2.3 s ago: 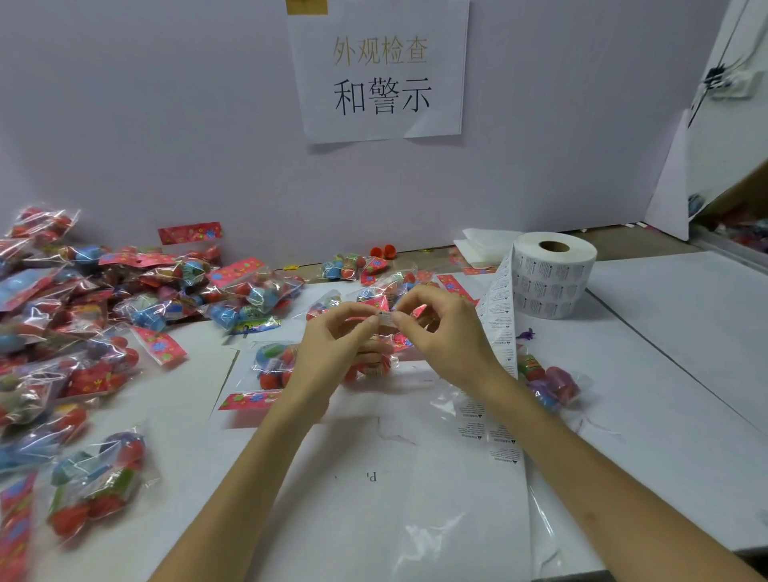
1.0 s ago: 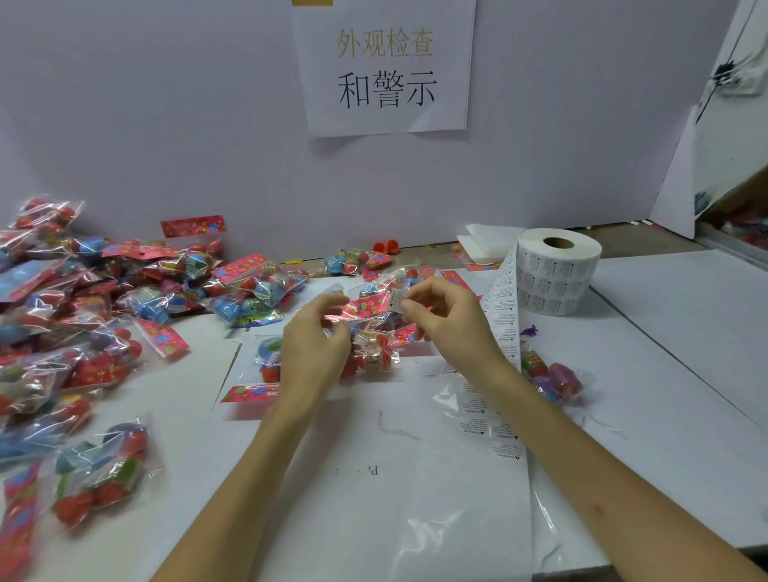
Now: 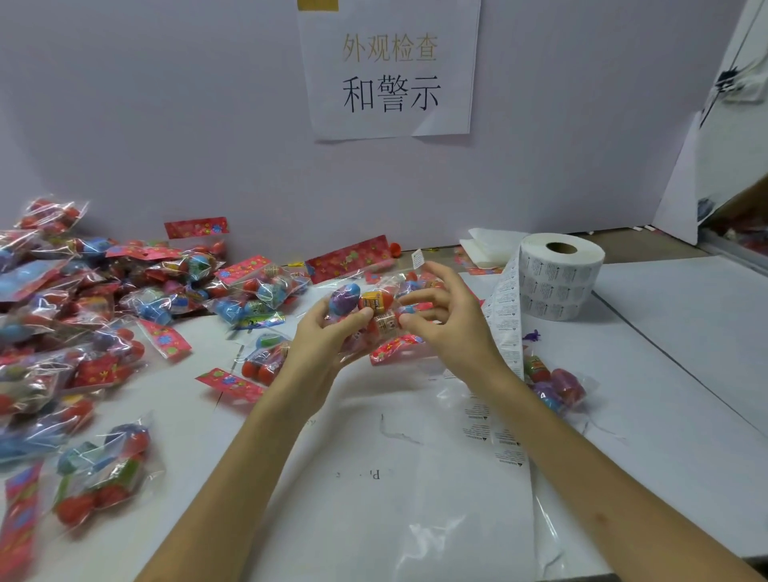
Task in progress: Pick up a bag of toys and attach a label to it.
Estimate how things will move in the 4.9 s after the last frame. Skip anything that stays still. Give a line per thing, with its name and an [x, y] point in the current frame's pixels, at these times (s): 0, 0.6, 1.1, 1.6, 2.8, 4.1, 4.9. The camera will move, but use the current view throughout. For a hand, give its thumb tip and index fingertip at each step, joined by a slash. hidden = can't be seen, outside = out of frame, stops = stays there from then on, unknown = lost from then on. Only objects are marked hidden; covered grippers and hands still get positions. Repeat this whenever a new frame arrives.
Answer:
clear toy bag with red header (purple and orange toys): [364, 305] [343, 300] [340, 300] [339, 300] [323, 302] [363, 300] [361, 300]
small white label: [418, 258] [380, 295] [374, 301] [376, 303] [360, 307] [393, 316] [392, 313]
left hand: [371, 313]/[365, 298] [354, 301]/[356, 297] [354, 301]/[353, 296] [363, 311]/[353, 296] [349, 311]/[330, 300] [380, 322]/[374, 304] [375, 317]/[370, 302]
right hand: [398, 313]/[420, 262] [406, 301]/[384, 302] [400, 309]/[379, 307] [399, 315]/[378, 309] [385, 349]/[381, 289] [399, 302]/[391, 311] [382, 329]/[385, 310]

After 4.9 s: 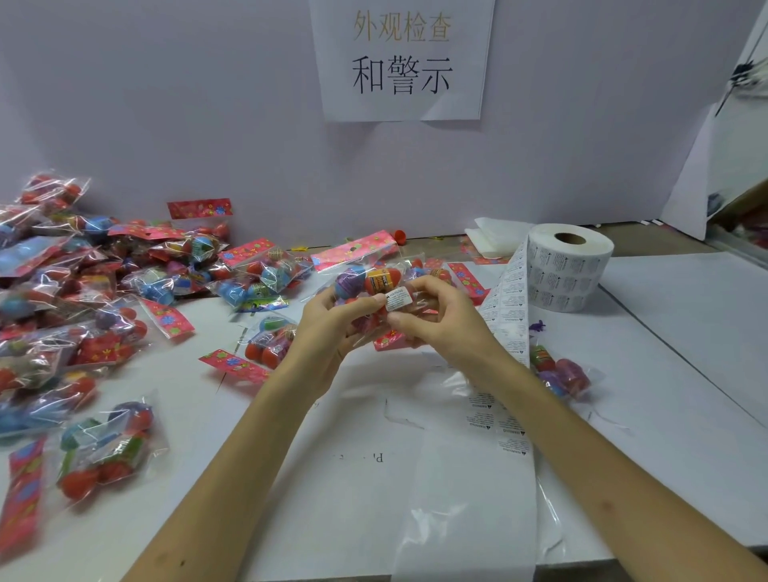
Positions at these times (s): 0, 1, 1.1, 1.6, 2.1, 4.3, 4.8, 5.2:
clear toy bag with red header (blue, purple and green toys): [398, 334] [398, 334] [398, 334] [398, 334] [398, 334] [398, 334] [398, 334] [392, 283]
left hand: [382, 302]/[376, 287] [390, 308]/[380, 287] [391, 310]/[380, 289] [387, 313]/[377, 292] [386, 298]/[382, 284] [383, 305]/[396, 310] [375, 320]/[386, 309] [379, 315]/[388, 309]
right hand: [388, 314]/[391, 296] [396, 294]/[399, 295] [403, 293]/[403, 303] [402, 296]/[403, 305] [395, 303]/[396, 284] [623, 248]/[605, 236] [409, 268]/[424, 272] [398, 304]/[406, 278]

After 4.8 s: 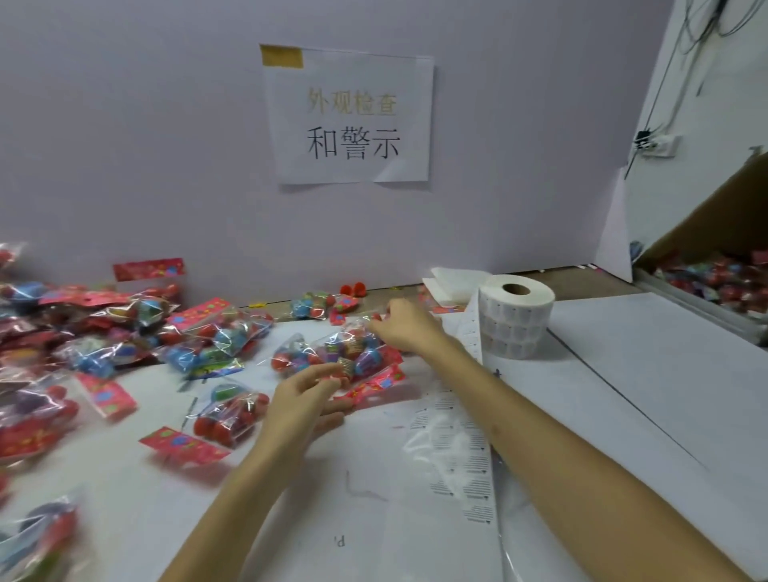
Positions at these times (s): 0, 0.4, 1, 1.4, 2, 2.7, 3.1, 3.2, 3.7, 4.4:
clear toy bag with red header (blue, purple and green toys): [360, 358] [349, 366] [341, 343] [337, 350] [361, 370] [322, 360] [321, 352] [326, 347] [325, 352] [320, 364]
left hand: [334, 382]/[345, 369] [338, 376]/[347, 369] [285, 328]/[335, 339] [321, 343]/[330, 345] [363, 364]/[357, 359] [335, 367]/[318, 345] [333, 364]/[330, 352] [333, 356]/[341, 362] [323, 365]/[334, 369] [327, 367]/[327, 373]
right hand: [368, 324]/[384, 327] [358, 362]/[365, 335] [375, 346]/[352, 321] [393, 339]/[374, 335] [369, 336]/[368, 349] [346, 373]/[347, 349] [344, 373]/[356, 339] [348, 366]/[359, 334] [350, 355]/[352, 340] [339, 365]/[339, 359]

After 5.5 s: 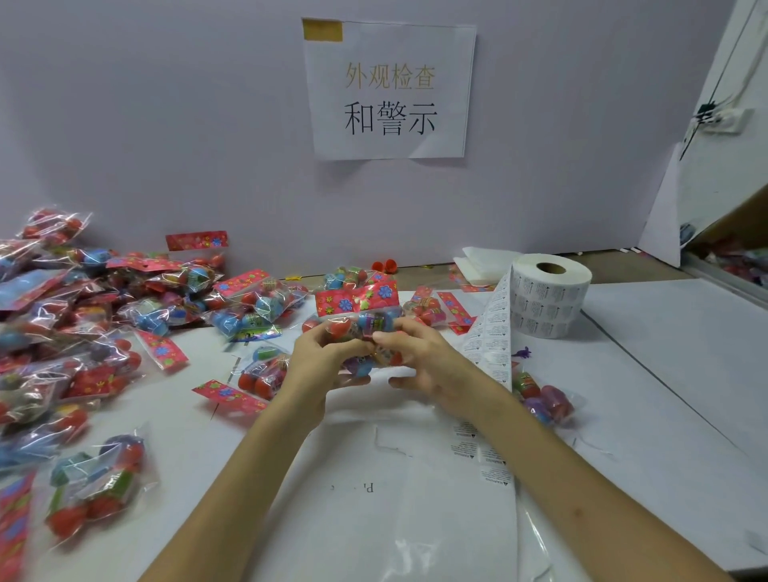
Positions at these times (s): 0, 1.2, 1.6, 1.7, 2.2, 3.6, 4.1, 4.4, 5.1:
clear toy bag with red header (blue, purple and green toys): [359, 329] [375, 346] [388, 348] [385, 351] [373, 351] [343, 325] [329, 335] stops
long white label backing strip: [484, 395] [484, 395] [484, 395] [484, 395] [484, 395] [448, 387] [435, 381] [420, 380] [404, 385]
left hand: [371, 343]/[362, 326] [376, 334]/[376, 335] [383, 322]/[388, 335] [371, 324]/[379, 334] [359, 325]/[369, 328] [356, 346]/[301, 286] [409, 345]/[415, 351] [404, 373]/[412, 363] [387, 370]/[399, 351]
right hand: [369, 336]/[368, 331] [382, 322]/[381, 319] [390, 325]/[392, 324] [385, 327]/[389, 325] [380, 336]/[389, 347] [443, 319]/[440, 325] [458, 292]/[455, 287] [461, 300]/[479, 275] [387, 349]/[398, 336]

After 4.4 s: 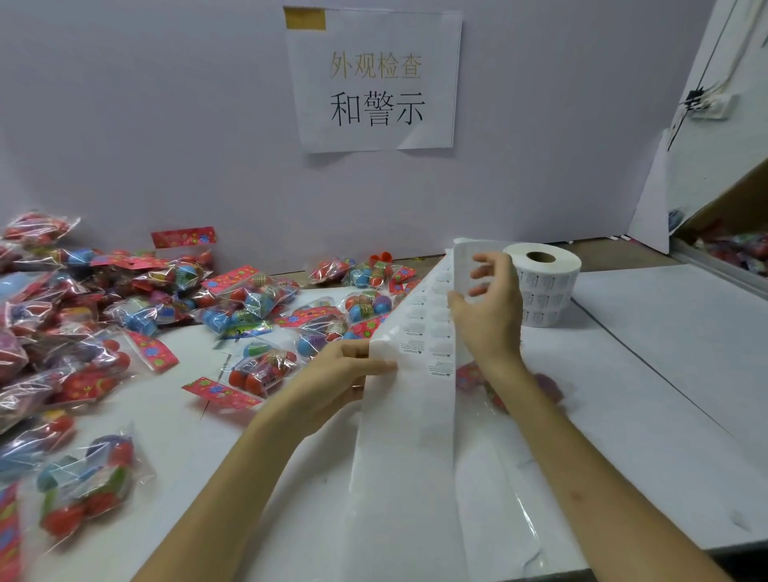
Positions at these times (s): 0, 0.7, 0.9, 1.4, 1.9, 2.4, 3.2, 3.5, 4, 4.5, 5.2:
small white label: hidden hidden hidden hidden [402, 326] [426, 287] [367, 299] [384, 308] [382, 323] [381, 315] [379, 307]
long white label backing strip: [412, 372] [395, 377] [397, 376] [411, 376] [408, 376] [448, 388] [468, 399] stops
left hand: [395, 366]/[403, 356] [378, 363]/[390, 343] [375, 368]/[390, 341] [386, 379]/[394, 338] [384, 374]/[387, 330] [407, 376]/[424, 370] [337, 288]/[365, 297] [361, 296]/[381, 304] [378, 332]/[380, 335] [373, 328]/[376, 326] [338, 341]/[289, 306]
right hand: [451, 291]/[468, 266] [377, 341]/[388, 328] [382, 336]/[392, 335] [395, 319]/[403, 325] [396, 330]/[406, 330] [432, 273]/[441, 282] [388, 307]/[388, 309] [392, 306]/[393, 312] [385, 326]/[384, 314] [388, 311]/[385, 313] [384, 322]/[383, 310]

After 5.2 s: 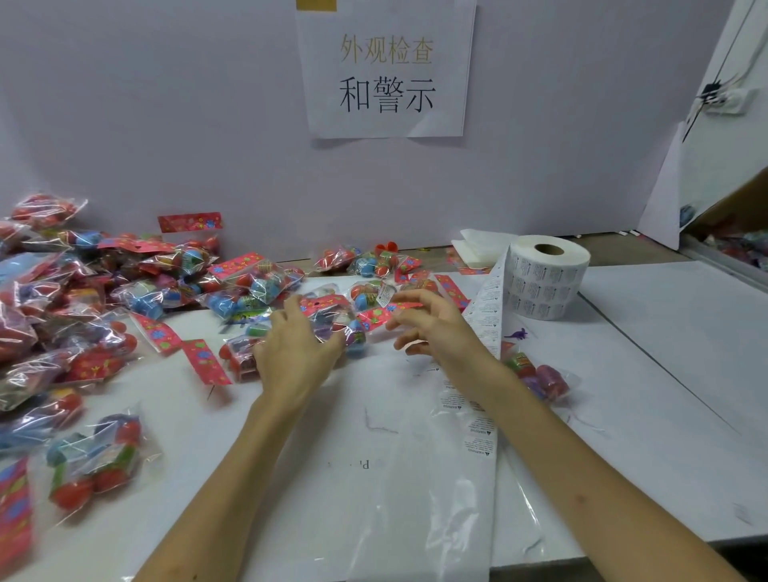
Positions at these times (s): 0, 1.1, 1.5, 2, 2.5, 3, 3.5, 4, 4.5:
clear toy bag with red header (blue, purple and green toys): [332, 322] [389, 272] [341, 292] [340, 295] [328, 298] [325, 296] [322, 295] [315, 295] [326, 294]
small white label: [385, 295] [421, 250] [380, 278] [400, 273] [391, 278] [365, 297] [366, 295] [358, 298] [368, 301]
left hand: [343, 329]/[295, 293] [373, 290]/[374, 292] [347, 295]/[354, 298] [352, 307]/[352, 300] [351, 310]/[346, 294] [347, 290]/[346, 292] [357, 298]/[344, 290] [346, 300]/[334, 294] [356, 303]/[345, 297]
right hand: [391, 310]/[389, 298] [383, 308]/[422, 258] [403, 291]/[386, 285] [400, 289]/[398, 281] [407, 290]/[393, 284] [391, 298]/[367, 304] [391, 302]/[367, 301] [382, 324]/[366, 293] [395, 302]/[392, 283]

